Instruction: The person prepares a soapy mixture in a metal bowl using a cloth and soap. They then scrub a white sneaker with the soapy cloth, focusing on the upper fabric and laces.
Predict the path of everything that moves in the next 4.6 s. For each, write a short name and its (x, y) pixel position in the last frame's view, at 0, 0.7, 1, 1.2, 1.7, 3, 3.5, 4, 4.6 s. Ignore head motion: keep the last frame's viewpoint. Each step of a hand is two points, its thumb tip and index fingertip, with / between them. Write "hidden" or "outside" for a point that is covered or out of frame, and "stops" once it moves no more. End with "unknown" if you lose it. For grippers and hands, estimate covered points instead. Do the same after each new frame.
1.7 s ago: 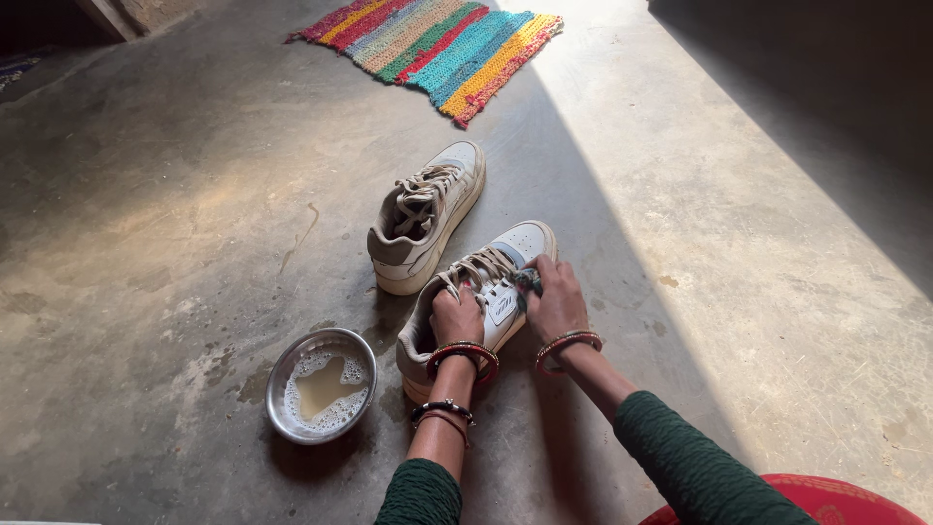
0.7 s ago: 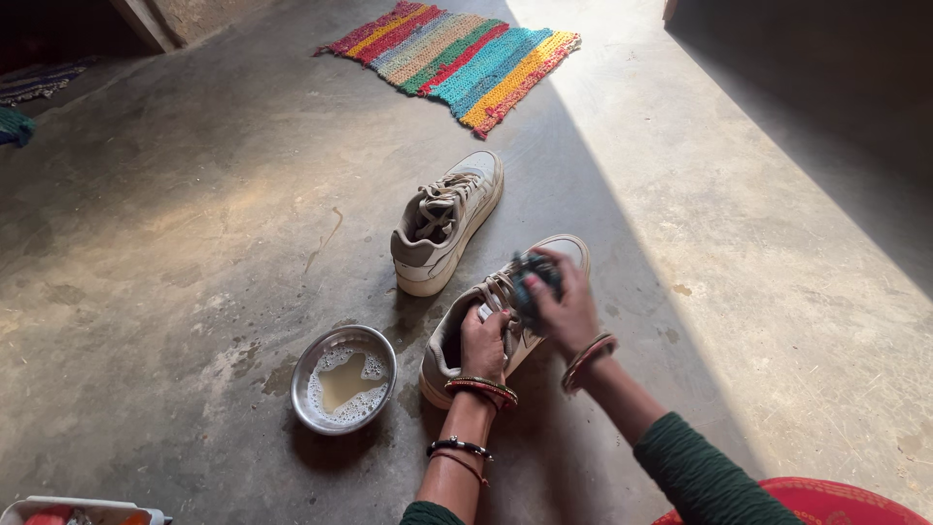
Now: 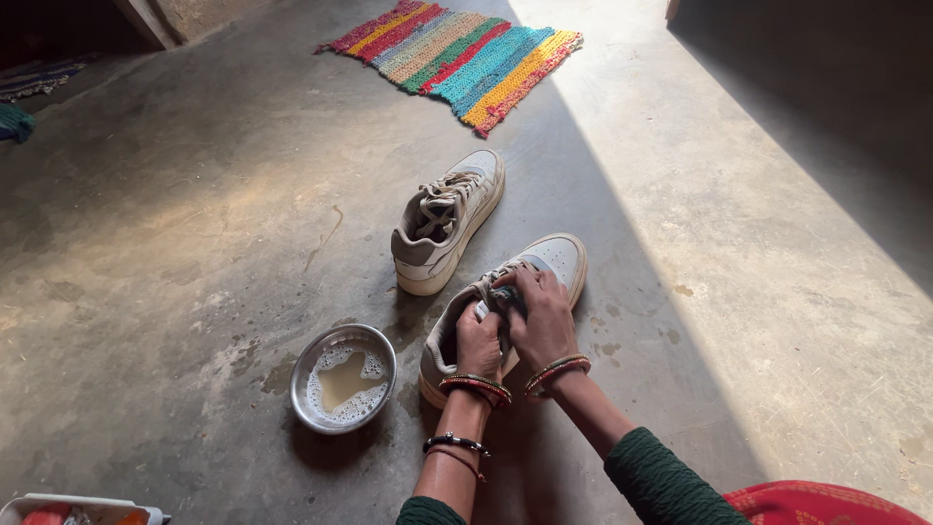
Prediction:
teal and brown patterned cloth: (504, 296) (505, 303) (489, 293) (476, 277) (512, 354) (508, 324) (552, 307) (583, 284) (574, 283)
left hand: (503, 311)/(504, 295) (471, 286)/(495, 285) (462, 285)/(492, 279) (464, 288)/(486, 277) (473, 285)/(498, 283) (492, 282)/(506, 306) (490, 284)/(501, 309) (486, 282)/(500, 301) (481, 282)/(500, 305)
right hand: (517, 304)/(509, 280) (506, 311)/(500, 294) (488, 295)/(487, 276) (479, 280)/(480, 260) (515, 356)/(515, 340) (519, 327)/(516, 304) (558, 310)/(558, 291) (590, 291)/(593, 270) (574, 286)/(577, 270)

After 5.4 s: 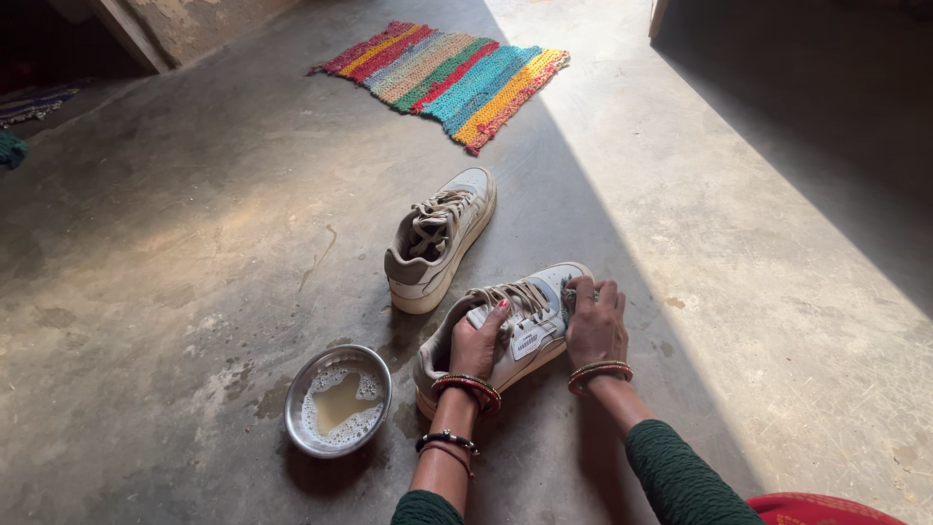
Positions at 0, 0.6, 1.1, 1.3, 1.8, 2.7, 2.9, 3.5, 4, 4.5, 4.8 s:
teal and brown patterned cloth: (570, 296) (558, 304) (510, 334) (546, 311) (538, 293) (486, 307) (492, 307) (495, 315) (481, 316) (542, 298) (537, 293)
left hand: (502, 302)/(505, 309) (479, 302)/(489, 300) (475, 300)/(486, 299) (498, 302)/(500, 307) (493, 328)/(467, 317) (429, 288)/(437, 282) (423, 289)/(429, 284) (430, 285)/(454, 275) (443, 293)/(436, 265) (463, 319)/(453, 322) (497, 327)/(477, 345)
right hand: (578, 306)/(579, 283) (560, 312)/(559, 291) (513, 343)/(512, 321) (550, 315)/(550, 289) (549, 296)/(541, 268) (520, 299)/(510, 291) (545, 279)/(534, 286) (530, 277)/(516, 271) (503, 318)/(493, 311) (524, 296)/(535, 286) (544, 275)/(540, 267)

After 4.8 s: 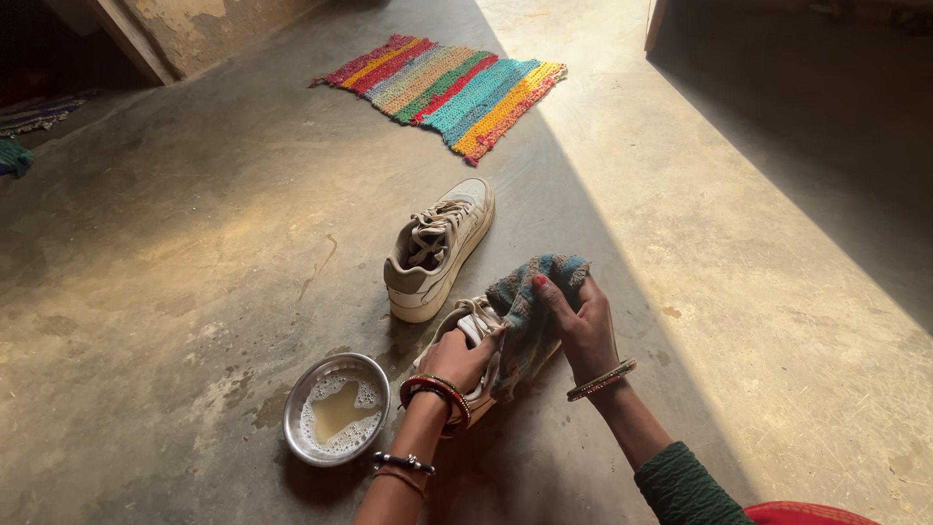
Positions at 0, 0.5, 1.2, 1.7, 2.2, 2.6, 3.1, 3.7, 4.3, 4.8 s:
white sneaker: (493, 341) (484, 336) (476, 334) (482, 330) (480, 339) (482, 333) (478, 337) (465, 325) (475, 329) (473, 336)
teal and brown patterned cloth: (534, 299) (618, 259) (512, 283) (486, 355) (516, 315) (524, 312) (511, 364) (523, 292) (532, 266) (520, 297)
left hand: (495, 333)/(475, 351) (458, 303)/(472, 314) (460, 302)/(478, 315) (457, 301)/(476, 315) (457, 302)/(463, 322) (459, 301)/(464, 323) (465, 304)/(475, 327) (490, 326)/(487, 334) (492, 342)/(487, 343) (491, 342)/(489, 349)
right hand: (541, 281)/(536, 273) (609, 269)/(618, 258) (502, 293)/(500, 279) (494, 394)/(493, 393) (515, 333)/(516, 327) (528, 340)/(522, 325) (506, 379)/(507, 369) (523, 301)/(524, 295) (538, 277)/(531, 263) (532, 326)/(520, 310)

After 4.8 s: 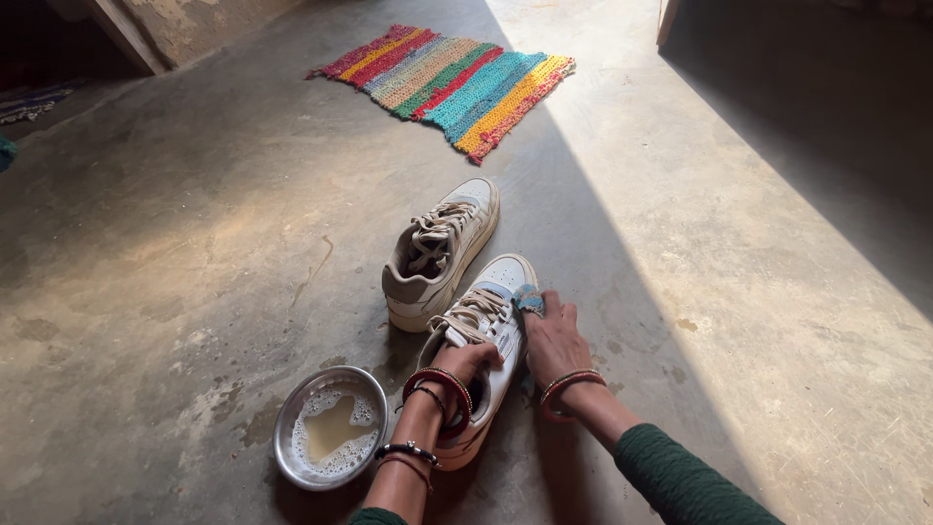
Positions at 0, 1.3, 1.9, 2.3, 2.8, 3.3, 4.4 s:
teal and brown patterned cloth: (529, 305) (532, 309) (524, 268) (526, 292) (507, 290) (509, 293) (516, 264)
right hand: (541, 337)/(529, 319) (552, 336)/(531, 319) (536, 294)/(528, 285) (547, 329)/(530, 307) (510, 318)/(507, 304) (527, 322)/(511, 305) (524, 302)/(520, 290)

